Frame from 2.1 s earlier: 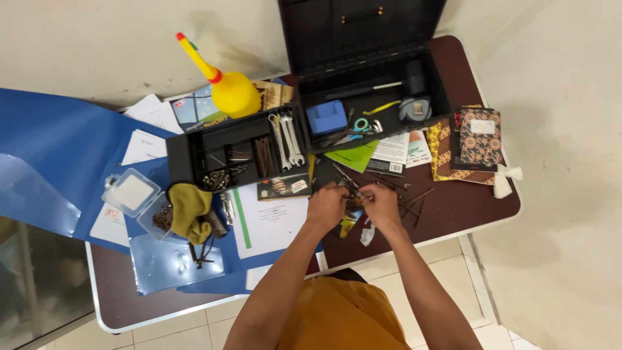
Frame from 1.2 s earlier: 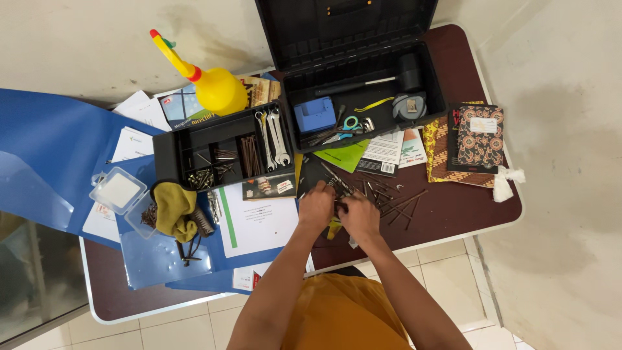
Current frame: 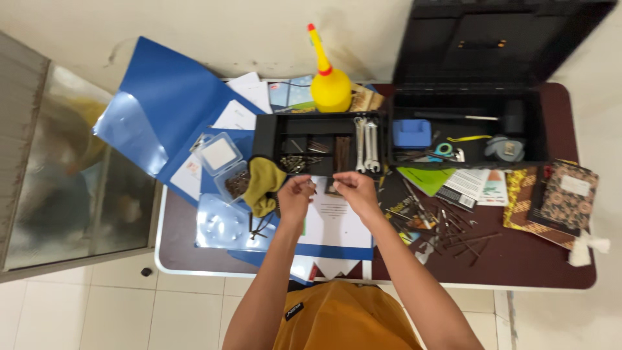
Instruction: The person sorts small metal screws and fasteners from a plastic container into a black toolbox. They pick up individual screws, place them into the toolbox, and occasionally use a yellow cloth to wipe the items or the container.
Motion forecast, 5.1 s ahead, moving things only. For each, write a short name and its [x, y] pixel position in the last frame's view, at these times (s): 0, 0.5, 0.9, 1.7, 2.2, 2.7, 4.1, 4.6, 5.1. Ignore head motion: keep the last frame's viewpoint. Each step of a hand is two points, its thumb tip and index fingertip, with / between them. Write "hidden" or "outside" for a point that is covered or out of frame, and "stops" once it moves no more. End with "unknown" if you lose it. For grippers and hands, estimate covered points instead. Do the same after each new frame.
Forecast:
yellow-green cloth with black trim: [262, 185] [262, 185] [262, 185] [262, 185] [262, 185] [262, 185] [258, 187] [299, 201] [293, 216]
few small metal screws: [314, 186] [293, 158] [291, 160] hidden hidden hidden hidden hidden hidden
left hand: [311, 186]/[310, 177] [288, 162]/[288, 157] [280, 161]/[286, 156] [240, 217]/[239, 212] [246, 247]/[243, 235] [245, 233]/[242, 227] [259, 164]/[257, 163] [287, 196]/[288, 187] [246, 229]/[243, 223]
right hand: [336, 184]/[334, 178] [298, 160]/[299, 153] [295, 163]/[295, 153] [264, 214]/[264, 210] [259, 239]/[255, 233] [252, 233]/[250, 229] [267, 176]/[268, 161] [306, 201]/[304, 188] [266, 231]/[262, 225]

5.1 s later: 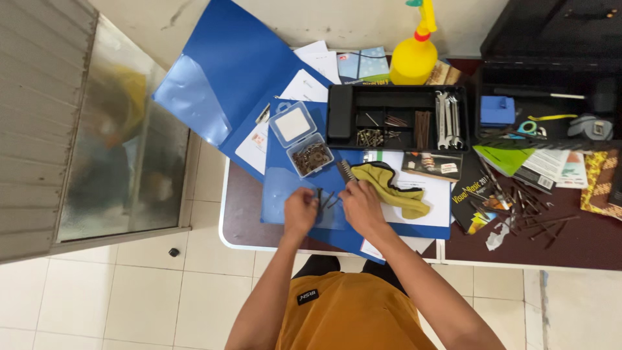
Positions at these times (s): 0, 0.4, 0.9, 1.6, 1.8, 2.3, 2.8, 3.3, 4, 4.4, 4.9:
bunch of long dark screws: [325, 200] [320, 199] [321, 198] [337, 192] [349, 186] [392, 183] [420, 180] [425, 177] [412, 175] [410, 166] [409, 166]
left hand: [316, 201]/[311, 195] [320, 207]/[311, 191] [319, 206]/[311, 203] [337, 190]/[342, 190] [348, 189]/[354, 189] [385, 181]/[398, 179] [418, 178]/[424, 183] [418, 175]/[424, 179] [402, 160]/[414, 175] [405, 168]/[408, 165] [411, 165]/[413, 167]
right hand: [346, 201]/[341, 195] [344, 210]/[336, 202] [342, 214]/[339, 205] [343, 196]/[341, 192] [353, 189]/[352, 188] [406, 181]/[398, 175] [429, 184]/[425, 167] [437, 183]/[433, 162] [423, 175]/[420, 168] [418, 175]/[413, 172] [413, 176]/[405, 172]

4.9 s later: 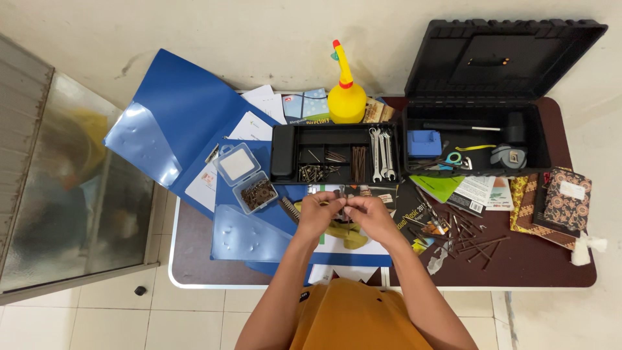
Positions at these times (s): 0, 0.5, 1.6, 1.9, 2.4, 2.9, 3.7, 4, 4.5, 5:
bunch of long dark screws: [343, 200] [339, 194] [320, 162] [319, 163] [315, 148] [312, 148] [307, 150] [306, 152] [301, 152] [294, 151]
left hand: [342, 201]/[344, 202] [332, 196]/[335, 203] [318, 167]/[321, 168] [317, 167]/[319, 170] [313, 155]/[306, 157] [305, 149]/[301, 146] [300, 147]/[297, 149] [302, 148]/[298, 148] [288, 146]/[290, 142] [287, 151]/[287, 146]
right hand: [346, 210]/[340, 206] [354, 196]/[348, 188] [332, 154]/[330, 146] [333, 154]/[331, 147] [323, 150]/[321, 140] [318, 157]/[315, 144] [316, 156]/[316, 154] [313, 156]/[314, 154] [310, 155]/[310, 155] [299, 156]/[296, 148]

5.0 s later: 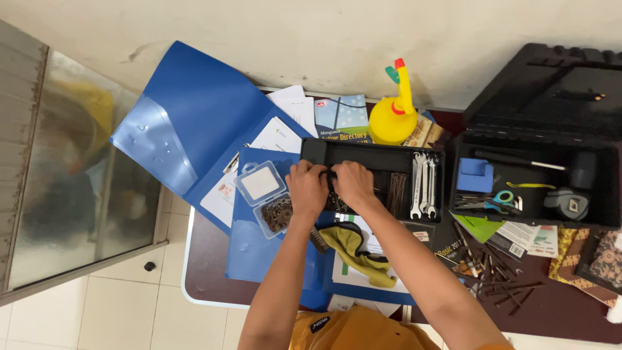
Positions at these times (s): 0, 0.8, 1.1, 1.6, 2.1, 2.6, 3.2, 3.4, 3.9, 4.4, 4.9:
bunch of long dark screws: [329, 174] [339, 174] stops
left hand: [323, 175]/[324, 169] [362, 190]/[360, 187] [362, 204]/[365, 198] [355, 200]/[358, 191] [350, 198]/[354, 188] [353, 199]/[356, 190] [357, 199]/[361, 192] [357, 197]/[361, 191] [368, 179]/[374, 176] [370, 174]/[368, 177] [371, 174]/[368, 178]
right hand: [334, 180]/[332, 170] [364, 187]/[370, 185] [379, 210]/[383, 205] [368, 198]/[368, 194] [367, 203]/[367, 201] [372, 199]/[374, 199] [368, 202]/[368, 196] [378, 206]/[376, 201] [383, 186]/[385, 176] [382, 180]/[383, 176] [387, 183]/[388, 178]

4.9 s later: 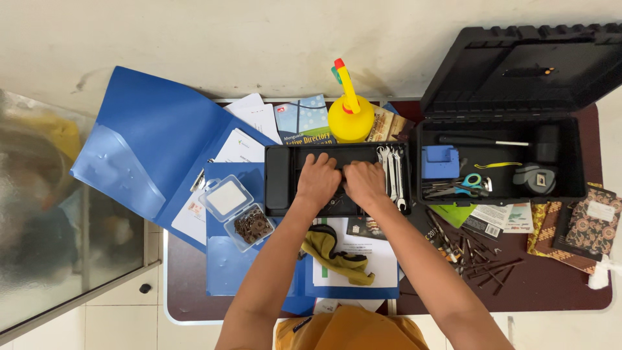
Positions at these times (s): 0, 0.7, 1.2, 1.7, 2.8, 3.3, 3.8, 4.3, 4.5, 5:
small bunch of silver bolts: hidden [341, 174] [343, 172] [342, 178] [294, 231] [243, 231] [233, 234] [240, 234] stops
left hand: [332, 177]/[330, 181] [332, 177]/[330, 181] [334, 180]/[332, 182] [335, 183]/[333, 179] [296, 226]/[300, 232] [237, 227]/[243, 236] [228, 230]/[228, 232] [231, 228]/[233, 224] [265, 220]/[266, 216] [327, 189]/[333, 183]
right hand: [349, 184]/[350, 179] [354, 182]/[352, 181] [353, 185]/[352, 181] [353, 184]/[346, 177] [297, 235]/[296, 239] [251, 228]/[254, 230] [245, 236]/[248, 234] [250, 231]/[249, 226] [287, 214]/[286, 208] [345, 188]/[343, 179]

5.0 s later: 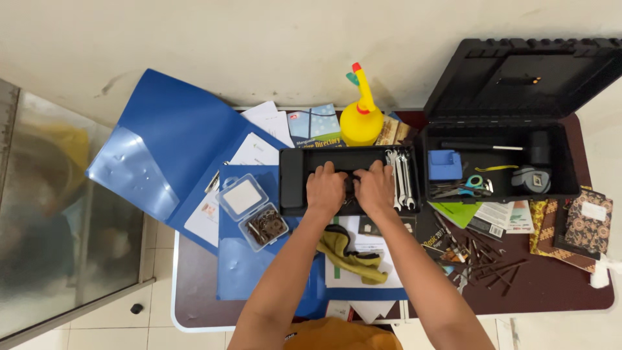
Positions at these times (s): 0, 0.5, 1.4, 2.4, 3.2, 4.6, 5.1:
long metal drill bit: hidden hidden hidden hidden [452, 235] [418, 216] [364, 194]
left hand: [341, 182]/[346, 176] [344, 178]/[345, 174] [257, 227]/[257, 223] [403, 250]/[406, 242] [448, 247]/[450, 241] [415, 225]/[409, 211] [352, 197]/[350, 188]
right hand: [357, 182]/[355, 174] [356, 180]/[355, 178] [272, 234]/[270, 223] [423, 253]/[423, 246] [455, 236]/[456, 230] [426, 218]/[422, 215] [379, 197]/[375, 189]

